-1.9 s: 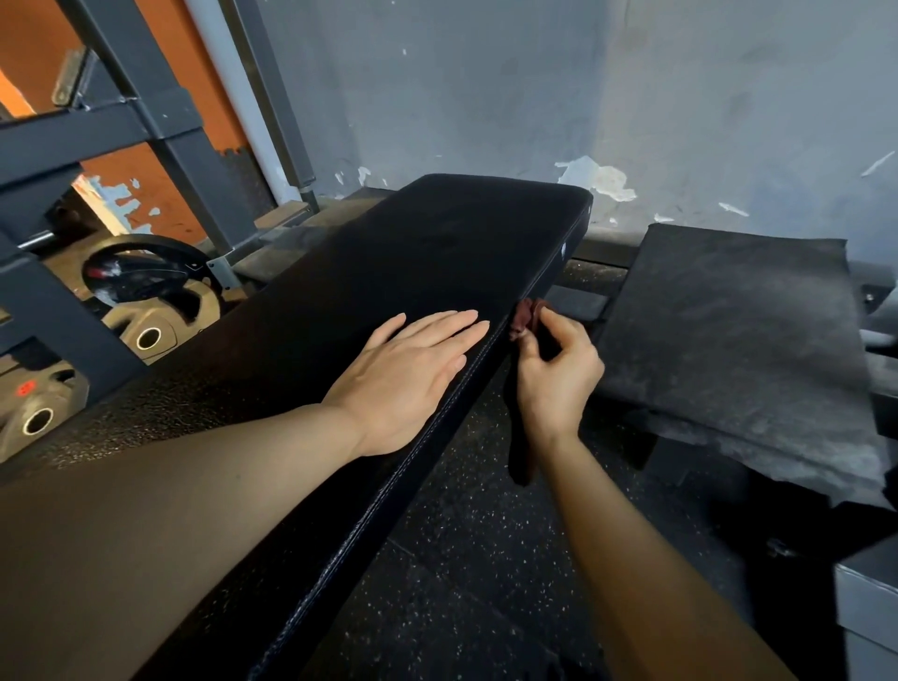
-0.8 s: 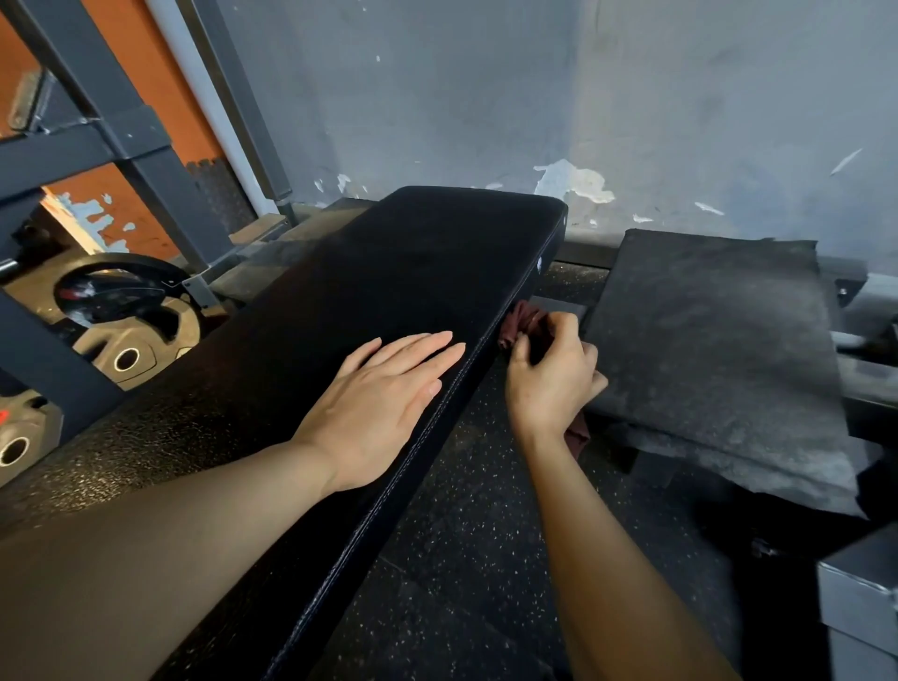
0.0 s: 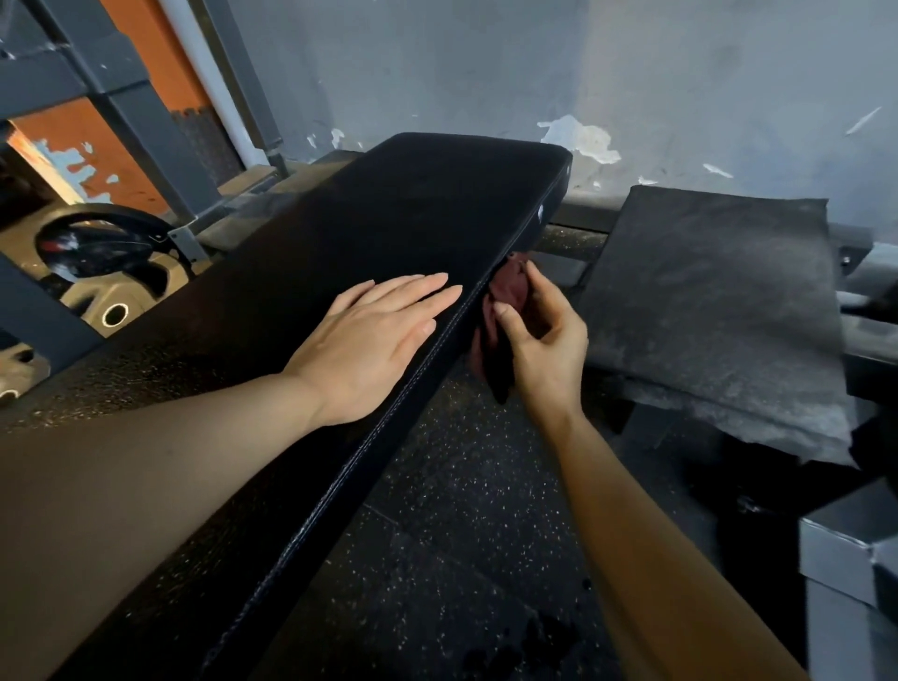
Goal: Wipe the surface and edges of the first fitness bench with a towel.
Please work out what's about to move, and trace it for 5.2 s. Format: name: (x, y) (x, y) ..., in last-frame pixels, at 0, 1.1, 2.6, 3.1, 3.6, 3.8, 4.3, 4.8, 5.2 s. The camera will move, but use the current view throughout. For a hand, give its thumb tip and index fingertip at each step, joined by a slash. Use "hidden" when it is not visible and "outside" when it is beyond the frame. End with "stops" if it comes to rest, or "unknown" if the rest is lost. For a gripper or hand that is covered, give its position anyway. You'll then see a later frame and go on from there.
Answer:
dark red towel: (505, 292) (547, 210) (565, 174) (576, 176) (589, 170) (572, 147) (576, 179) (574, 178) (568, 176)
left hand: (426, 316)/(459, 280) (515, 244)/(520, 186) (518, 238)/(527, 183) (520, 237)/(530, 179) (520, 238)/(531, 180) (519, 238)/(530, 181) (518, 239)/(529, 181) (526, 233)/(531, 183) (516, 240)/(531, 182)
right hand: (499, 310)/(525, 265) (544, 227)/(549, 197) (563, 204)/(568, 160) (584, 202)/(582, 162) (583, 184)/(596, 148) (571, 174)/(579, 135) (571, 201)/(571, 168) (567, 194)/(576, 157) (561, 192)/(566, 154)

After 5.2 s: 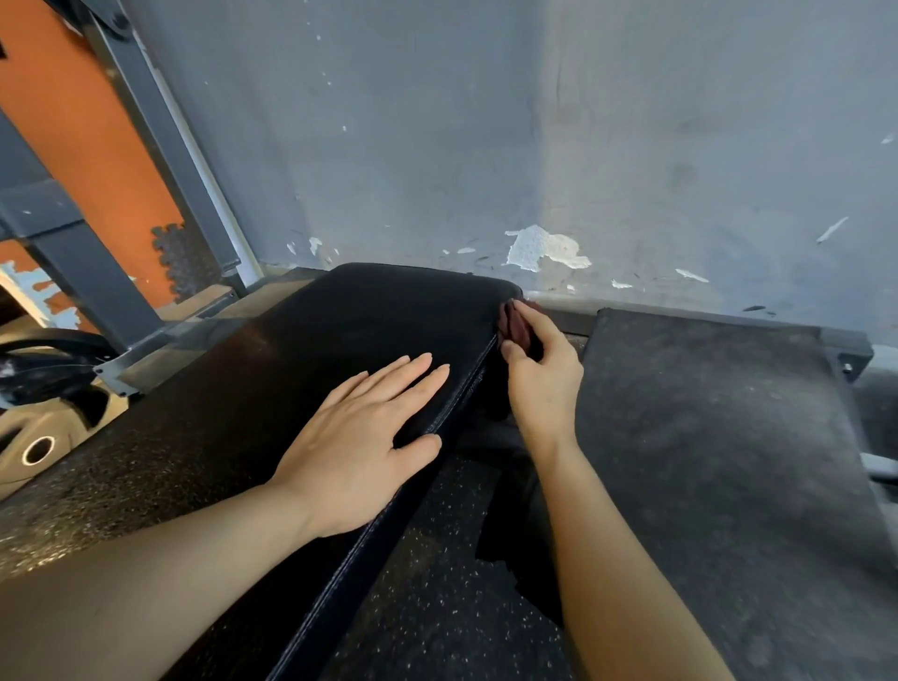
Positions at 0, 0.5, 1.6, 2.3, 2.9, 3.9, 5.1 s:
dark red towel: (514, 326) (520, 348) (555, 312) (493, 278) (531, 313) outside hidden
right hand: (507, 343)/(510, 300) (505, 348)/(516, 323) (537, 311)/(568, 292) (500, 308)/(469, 282) (517, 343)/(536, 297) outside unknown

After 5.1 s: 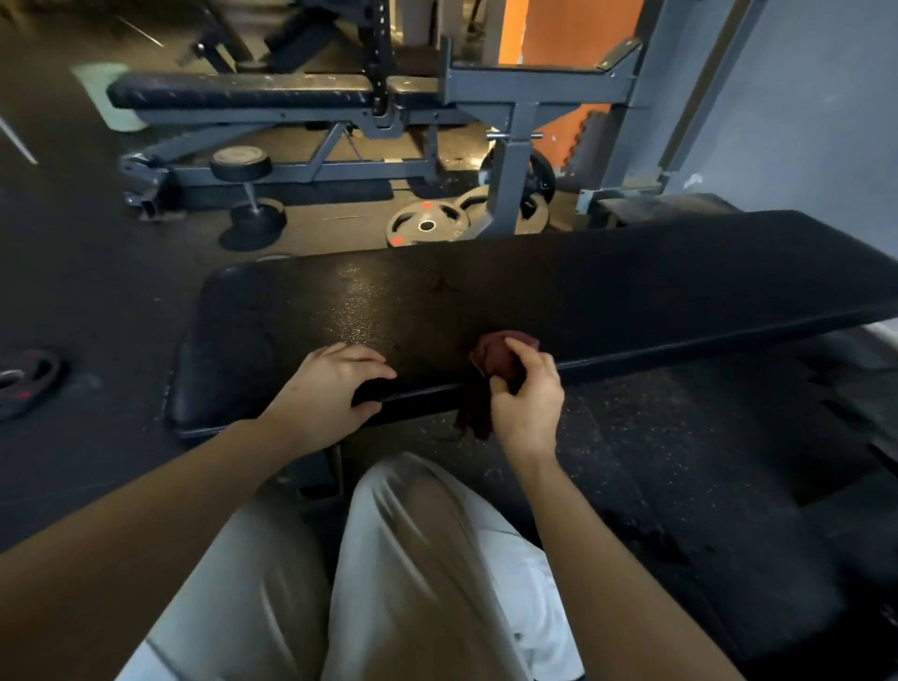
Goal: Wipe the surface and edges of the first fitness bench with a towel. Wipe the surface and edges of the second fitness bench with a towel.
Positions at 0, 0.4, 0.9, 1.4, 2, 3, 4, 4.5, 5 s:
dark red towel: (492, 365) (426, 379) (355, 387) (86, 425) (38, 283) outside outside outside outside
left hand: (375, 403)/(394, 371) (299, 429)/(311, 389) (216, 453)/(225, 406) (44, 436)/(64, 397) outside outside outside outside outside
right hand: (498, 381)/(506, 340) (426, 397)/(439, 354) (346, 415)/(363, 373) (94, 420)/(93, 388) (96, 245)/(75, 236) outside outside outside outside

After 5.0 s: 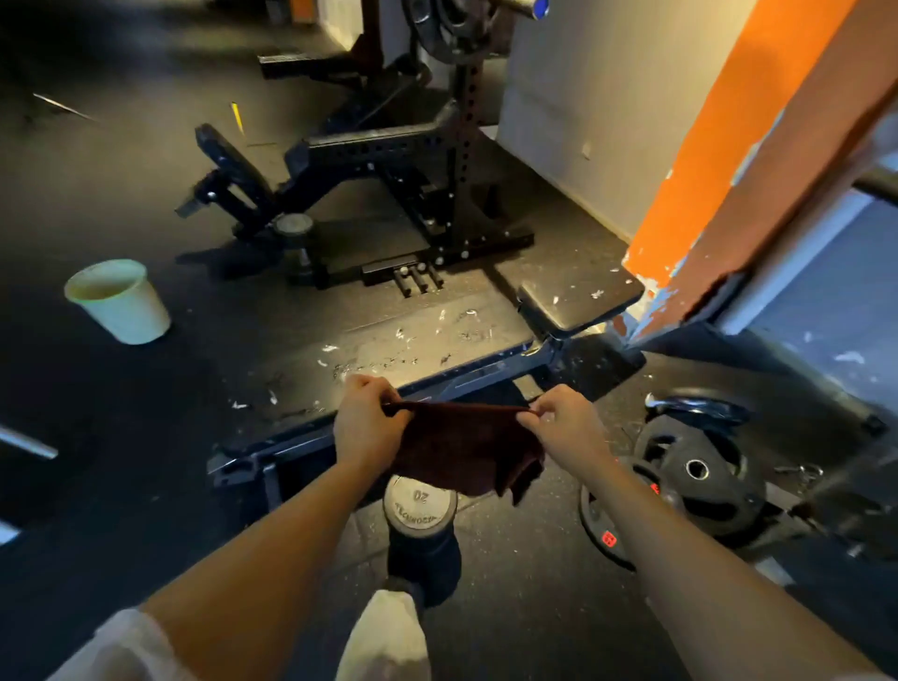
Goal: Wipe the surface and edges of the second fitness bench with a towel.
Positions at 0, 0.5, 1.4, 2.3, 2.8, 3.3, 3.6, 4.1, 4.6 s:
dark red towel: (463, 445) (515, 327) (574, 321) (521, 331) (519, 326) (519, 329) (513, 336) (503, 321) (494, 310)
left hand: (408, 406)/(400, 404) (522, 315)/(523, 306) (517, 307)/(523, 304) (499, 352)/(513, 327) (499, 353)/(512, 327) (501, 352)/(510, 327) (501, 352)/(509, 330) (483, 331)/(487, 314) (480, 334)/(486, 313)
right hand: (518, 411)/(528, 425) (530, 304)/(518, 299) (571, 321)/(574, 307) (521, 341)/(518, 335) (522, 335)/(523, 320) (518, 336)/(521, 321) (511, 341)/(513, 324) (508, 334)/(503, 314) (493, 318)/(489, 303)

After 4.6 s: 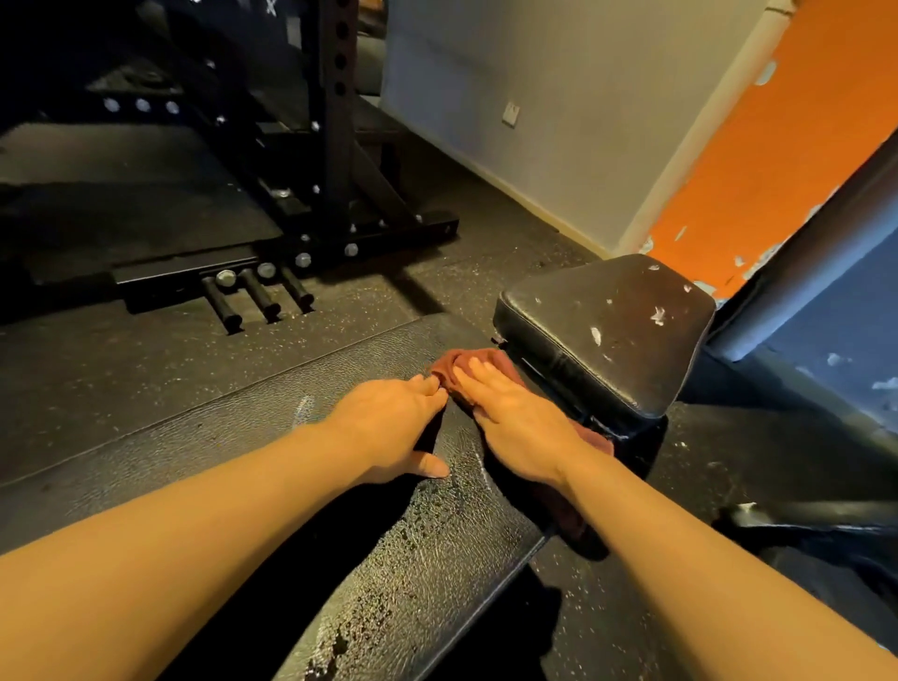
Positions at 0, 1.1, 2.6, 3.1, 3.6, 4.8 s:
dark red towel: (474, 376) (451, 333) (491, 423) (483, 468) (455, 503) (413, 452)
left hand: (450, 468)/(451, 386) (455, 462)/(452, 375) (392, 559)/(403, 463) (390, 556)/(399, 462) (395, 548)/(399, 471) (279, 514)/(304, 423)
right hand: (476, 400)/(457, 353) (443, 348)/(434, 318) (480, 437)/(470, 396) (475, 499)/(464, 440) (445, 551)/(445, 470) (345, 412)/(357, 361)

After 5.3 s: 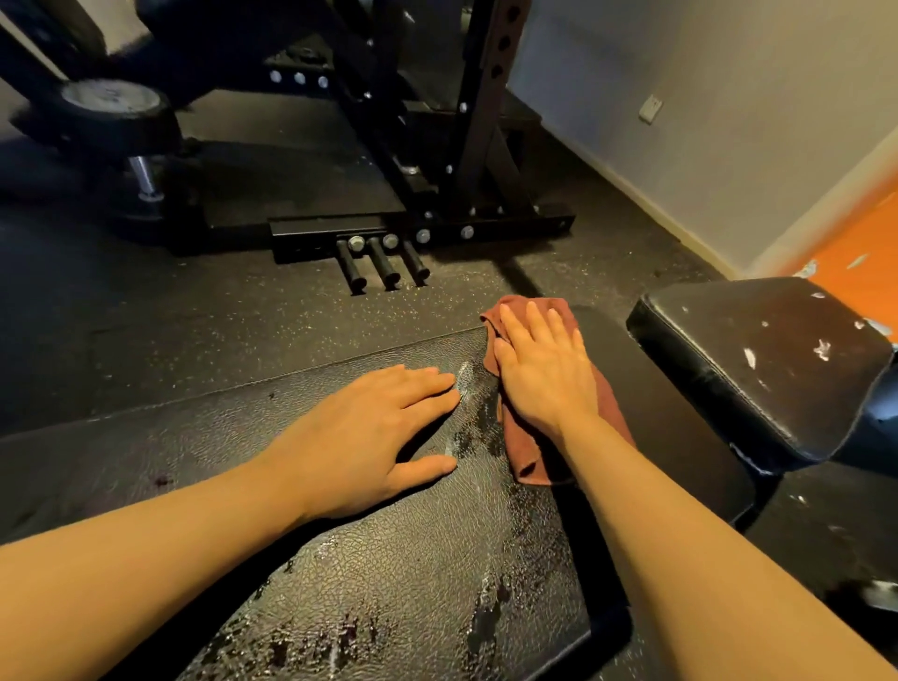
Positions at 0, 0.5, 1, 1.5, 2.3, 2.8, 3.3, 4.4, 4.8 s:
dark red towel: (542, 386) (540, 382) (532, 399) (521, 425) (517, 525) (510, 541) (492, 540) (397, 497) (384, 456)
left hand: (460, 458)/(459, 394) (460, 458)/(465, 382) (460, 463)/(437, 397) (460, 476)/(435, 405) (372, 652)/(391, 540) (369, 651)/(385, 542) (344, 661)/(371, 547) (471, 458)/(423, 370) (461, 430)/(444, 354)
right hand: (499, 338)/(502, 303) (494, 334)/(497, 301) (486, 351)/(493, 312) (477, 377)/(483, 335) (464, 478)/(473, 416) (451, 494)/(483, 438) (423, 496)/(457, 430) (496, 422)/(481, 406) (487, 426)/(483, 433)

